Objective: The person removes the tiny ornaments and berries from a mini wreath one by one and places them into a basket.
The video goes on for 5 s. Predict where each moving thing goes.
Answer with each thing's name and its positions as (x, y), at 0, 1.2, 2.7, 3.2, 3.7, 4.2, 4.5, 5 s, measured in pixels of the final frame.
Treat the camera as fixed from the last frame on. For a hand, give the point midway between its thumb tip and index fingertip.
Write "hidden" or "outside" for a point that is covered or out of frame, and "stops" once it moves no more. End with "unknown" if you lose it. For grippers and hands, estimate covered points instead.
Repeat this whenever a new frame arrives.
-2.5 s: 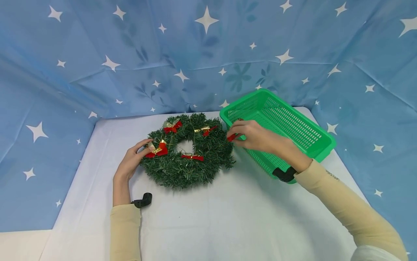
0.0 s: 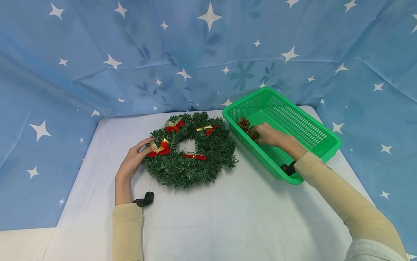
right hand: (256, 140) (254, 129) (230, 117) (219, 119) (208, 122) (201, 123) (196, 123) (188, 124)

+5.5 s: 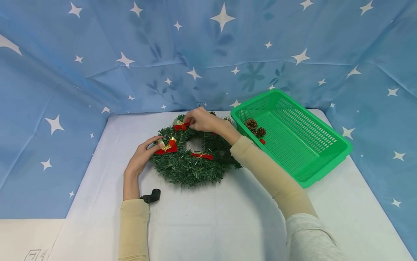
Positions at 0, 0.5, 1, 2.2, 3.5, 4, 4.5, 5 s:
small red ornament: (188, 124) (184, 126) (184, 126) (183, 126) (194, 121) (203, 119) (212, 118) (220, 116)
right hand: (190, 124) (186, 127) (185, 127) (184, 129) (193, 124) (202, 122) (212, 121) (220, 120)

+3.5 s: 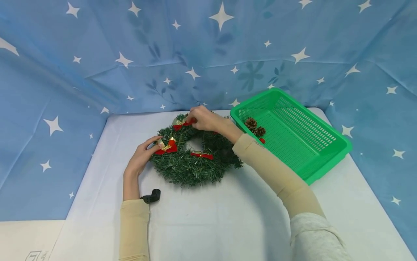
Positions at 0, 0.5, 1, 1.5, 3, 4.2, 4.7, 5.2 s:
small red ornament: (194, 121) (202, 119) (211, 118) (220, 115) (254, 116) (261, 134) stops
right hand: (192, 124) (202, 122) (211, 121) (219, 119) (253, 120) (262, 134) stops

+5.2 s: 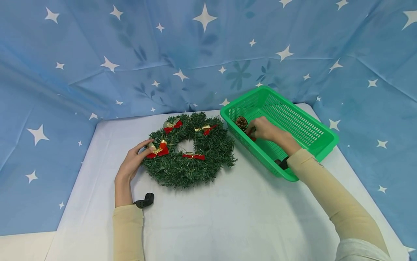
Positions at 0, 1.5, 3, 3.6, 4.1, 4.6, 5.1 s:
right hand: (253, 134) (240, 119) (209, 123) (202, 127) (195, 131) (189, 135) (182, 138)

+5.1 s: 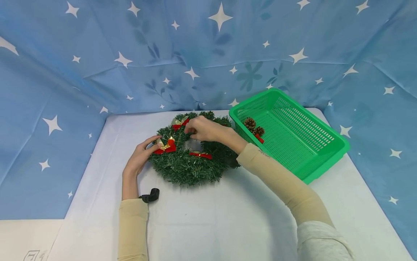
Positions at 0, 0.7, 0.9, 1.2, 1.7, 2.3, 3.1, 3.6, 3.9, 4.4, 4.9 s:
small red ornament: (171, 143) (171, 143) (171, 143) (171, 143) (170, 141) (171, 141) (181, 135) (188, 133) (193, 132) (202, 130) (211, 126)
right hand: (191, 136) (180, 140) (177, 141) (174, 141) (170, 144) (170, 145) (180, 140) (188, 137) (193, 136) (202, 134) (211, 130)

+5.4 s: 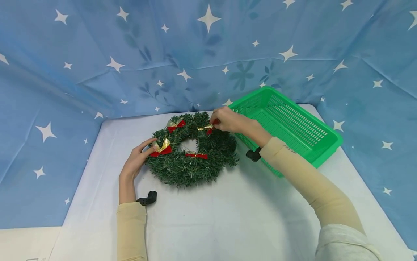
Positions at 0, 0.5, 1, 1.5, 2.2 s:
small red ornament: (216, 122) (226, 120) (239, 117) (250, 120) (253, 129)
right hand: (215, 126) (225, 123) (238, 121) (250, 123) (254, 129)

